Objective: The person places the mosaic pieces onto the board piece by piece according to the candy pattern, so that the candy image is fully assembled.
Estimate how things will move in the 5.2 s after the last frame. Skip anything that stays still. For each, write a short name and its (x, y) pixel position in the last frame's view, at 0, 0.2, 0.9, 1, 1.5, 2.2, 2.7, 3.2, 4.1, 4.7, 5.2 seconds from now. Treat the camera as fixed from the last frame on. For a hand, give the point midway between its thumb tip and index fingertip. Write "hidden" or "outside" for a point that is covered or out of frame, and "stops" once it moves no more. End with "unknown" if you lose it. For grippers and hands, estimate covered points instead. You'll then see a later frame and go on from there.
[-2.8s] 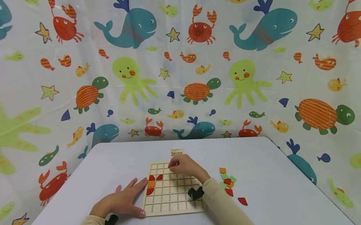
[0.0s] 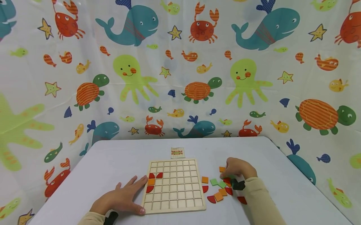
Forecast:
light green square tile: (224, 176) (224, 175) (220, 165) (217, 163) (206, 157) (189, 162) (178, 164) (165, 165) (157, 176) (158, 180) (158, 181)
right hand: (222, 175) (222, 175) (217, 164) (214, 162) (204, 156) (186, 161) (176, 164) (162, 164) (155, 175) (155, 179) (155, 180)

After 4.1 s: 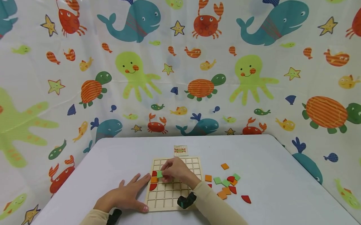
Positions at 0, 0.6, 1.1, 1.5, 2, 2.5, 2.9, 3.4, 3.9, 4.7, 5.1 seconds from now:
right hand: (157, 174) (158, 177) (158, 178) (158, 179) (159, 180) (172, 174) (191, 171) (210, 167) (220, 171) (221, 180) (222, 180)

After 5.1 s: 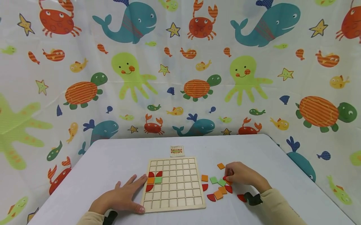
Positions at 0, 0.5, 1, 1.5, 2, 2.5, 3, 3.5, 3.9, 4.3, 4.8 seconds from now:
red quarter-circle tile: (226, 178) (224, 171) (217, 164) (206, 165) (191, 164) (173, 169) (161, 176) (157, 186) stops
right hand: (223, 180) (221, 174) (212, 168) (202, 165) (186, 165) (169, 170) (158, 177) (154, 185) stops

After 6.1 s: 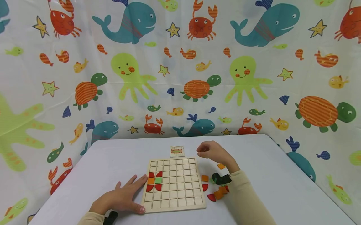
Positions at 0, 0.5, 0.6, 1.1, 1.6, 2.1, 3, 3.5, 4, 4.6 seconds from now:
orange square tile: (221, 166) (221, 166) (221, 166) (221, 166) (220, 166) (219, 164) (208, 160) (199, 155) (190, 155) (177, 160)
right hand: (194, 154) (210, 154) (212, 156) (216, 163) (217, 167) (217, 166) (204, 158) (196, 154) (188, 154) (174, 160)

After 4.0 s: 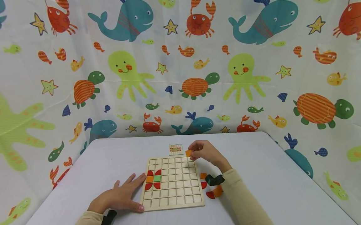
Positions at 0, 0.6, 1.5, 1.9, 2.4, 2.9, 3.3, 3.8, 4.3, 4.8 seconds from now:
orange square tile: (189, 153) (175, 159) (166, 168) (166, 169) (164, 171) stops
right hand: (186, 153) (173, 159) (163, 169) (163, 171) (161, 172) (162, 172) (162, 173) (161, 171) (167, 167) (182, 163)

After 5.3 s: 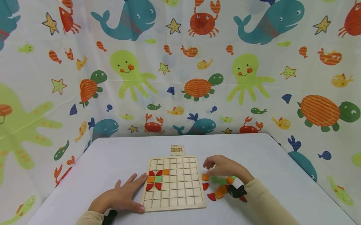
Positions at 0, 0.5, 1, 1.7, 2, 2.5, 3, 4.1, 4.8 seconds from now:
light green square tile: (214, 179) (214, 179) (214, 181) (204, 177) (198, 176) (188, 174) (176, 173) (166, 180) (167, 180)
right hand: (202, 173) (213, 183) (213, 183) (200, 180) (195, 178) (182, 177) (171, 175) (163, 180) (165, 181)

